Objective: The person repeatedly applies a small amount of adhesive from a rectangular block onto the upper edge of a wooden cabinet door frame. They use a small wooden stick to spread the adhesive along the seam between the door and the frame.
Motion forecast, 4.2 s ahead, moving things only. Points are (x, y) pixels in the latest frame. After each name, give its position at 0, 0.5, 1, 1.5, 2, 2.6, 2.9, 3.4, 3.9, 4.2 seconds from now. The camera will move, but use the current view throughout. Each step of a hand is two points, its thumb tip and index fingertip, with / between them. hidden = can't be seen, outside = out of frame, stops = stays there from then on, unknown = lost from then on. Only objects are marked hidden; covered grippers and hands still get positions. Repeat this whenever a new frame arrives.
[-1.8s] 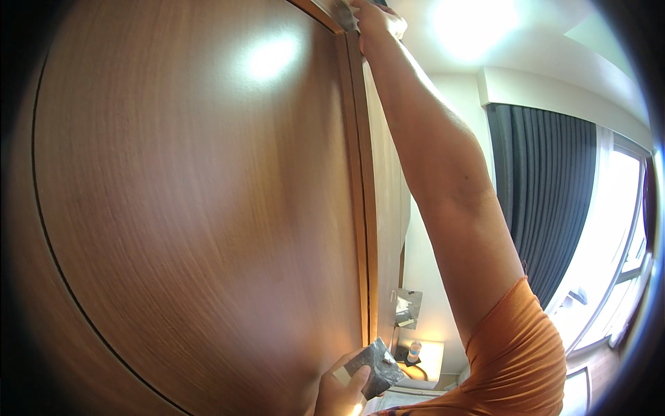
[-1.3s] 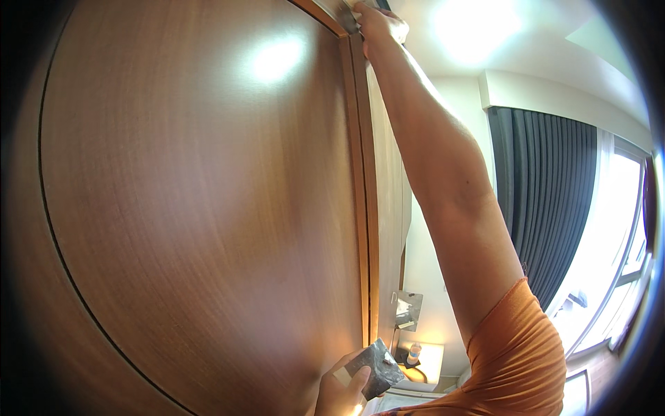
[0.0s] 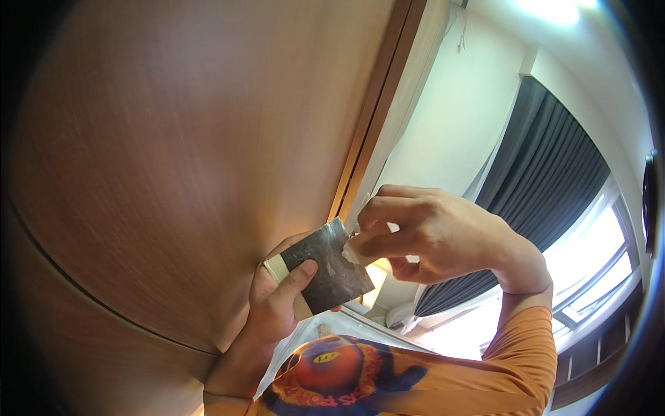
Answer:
small flat wooden spreader: (361, 250) (490, 12) outside outside outside outside outside outside outside outside
right hand: (398, 249)/(372, 251) (501, 23)/(499, 12) outside outside outside outside outside outside outside unknown

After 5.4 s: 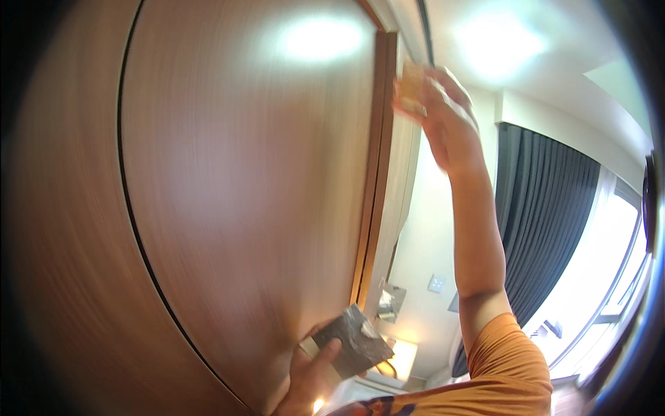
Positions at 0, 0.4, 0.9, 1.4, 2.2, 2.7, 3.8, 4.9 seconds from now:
dark rectangular adhesive block: (347, 344) (356, 329) (358, 331) (361, 326) (347, 348) (349, 338) stops
small flat wooden spreader: (412, 89) (388, 308) (390, 310) (382, 302) (383, 326) (434, 179) (389, 11) (386, 12)
left hand: (337, 339)/(341, 319) (336, 324)/(344, 305) (338, 323)/(345, 307) (341, 319)/(353, 304) (340, 340)/(350, 322) (343, 336)/(346, 318) stops
right hand: (418, 96)/(410, 81) (404, 319)/(386, 302) (409, 319)/(390, 306) (400, 311)/(388, 294) (404, 323)/(380, 329) (445, 201)/(438, 182) outside/(401, 4) (387, 0)/(394, 7)

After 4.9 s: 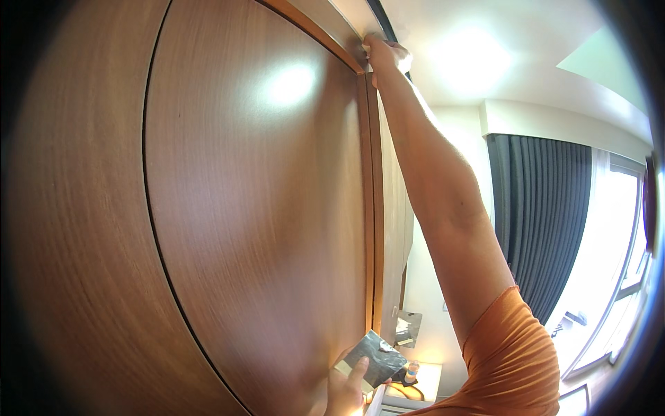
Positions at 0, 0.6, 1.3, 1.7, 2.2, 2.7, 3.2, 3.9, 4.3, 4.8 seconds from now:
dark rectangular adhesive block: (371, 362) (375, 363) (370, 370) (367, 371) (366, 373) (360, 376) (358, 377) (354, 378) (352, 380) (350, 382)
small flat wooden spreader: (366, 52) (402, 173) (399, 339) (404, 340) (414, 288) (426, 105) (353, 42) (354, 27) (353, 26) (386, 93)
left hand: (367, 361)/(369, 347) (363, 363)/(365, 343) (353, 369)/(357, 343) (359, 369)/(360, 346) (358, 370)/(358, 349) (351, 373)/(344, 351) (350, 377)/(349, 353) (349, 377)/(347, 357) (347, 378)/(347, 359) (341, 382)/(338, 360)
right hand: (365, 41)/(372, 46) (414, 188)/(404, 164) (421, 340)/(397, 337) (425, 333)/(403, 342) (436, 291)/(418, 286) (438, 107)/(428, 98) (357, 32)/(369, 34) (358, 19)/(370, 26) (354, 19)/(366, 27) (395, 96)/(387, 88)

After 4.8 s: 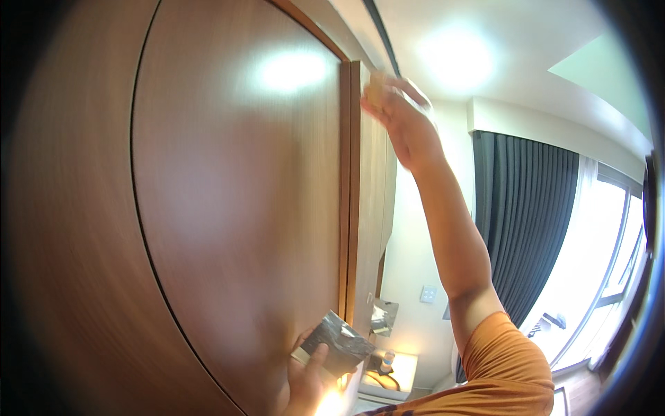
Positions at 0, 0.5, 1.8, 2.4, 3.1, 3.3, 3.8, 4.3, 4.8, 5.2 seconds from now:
dark rectangular adhesive block: (334, 346) (363, 347) (378, 330) (324, 346) (313, 346) (327, 347) (317, 360) (311, 365) stops
small flat wooden spreader: (376, 90) (392, 337) (399, 298) (361, 325) (374, 221) (376, 100) (352, 51) (344, 52) (330, 31) (319, 29)
left hand: (325, 345)/(323, 326) (347, 343)/(352, 326) (365, 324)/(368, 317) (311, 338)/(319, 330) (304, 340)/(316, 332) (319, 343)/(339, 333) (316, 356)/(323, 346) (304, 362)/(312, 353) stops
right hand: (384, 94)/(378, 86) (416, 344)/(393, 332) (406, 303)/(402, 298) (365, 333)/(361, 322) (382, 227)/(377, 216) (376, 107)/(376, 99) (352, 52)/(356, 50) (345, 44)/(349, 44) (329, 27)/(335, 28) (313, 33)/(325, 27)

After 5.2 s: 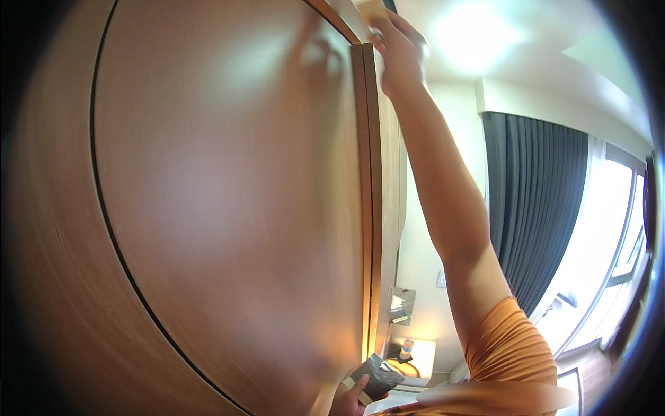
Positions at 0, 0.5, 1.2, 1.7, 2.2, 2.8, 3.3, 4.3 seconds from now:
small flat wooden spreader: (372, 14) (423, 314) (415, 313) (435, 314) (430, 338) (399, 369) (414, 317) (354, 18)
left hand: (371, 376)/(376, 364) (368, 377)/(373, 366) (368, 379)/(374, 367) (368, 377)/(373, 363) (356, 381)/(359, 363) (365, 387)/(371, 371) (364, 386)/(370, 372) unknown
right hand: (370, 17)/(376, 12) (435, 306)/(425, 309) (429, 313)/(417, 315) (447, 313)/(430, 313) (437, 346)/(427, 331) (422, 374)/(400, 372) (426, 330)/(420, 317) (357, 11)/(368, 15)

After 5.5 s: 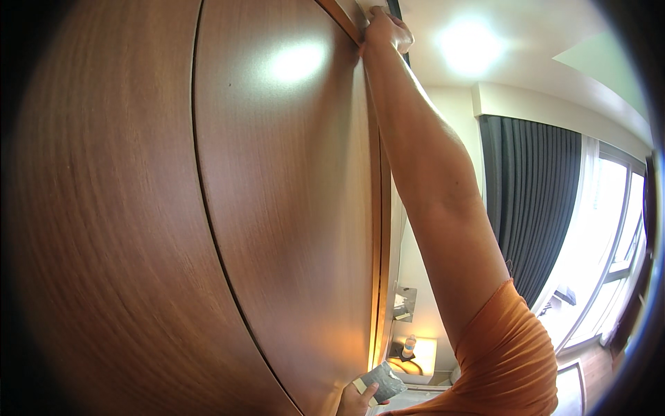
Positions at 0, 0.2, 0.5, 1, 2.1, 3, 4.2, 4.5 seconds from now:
small flat wooden spreader: (369, 17) (369, 18) (368, 20) (374, 39) (402, 362) hidden (363, 13) (364, 12)
right hand: (374, 11)/(380, 17) (372, 13)/(379, 19) (372, 16)/(379, 22) (373, 28)/(378, 33) (419, 365)/(403, 368) (402, 42)/(401, 42) (369, 6)/(373, 11) (367, 4)/(376, 12)

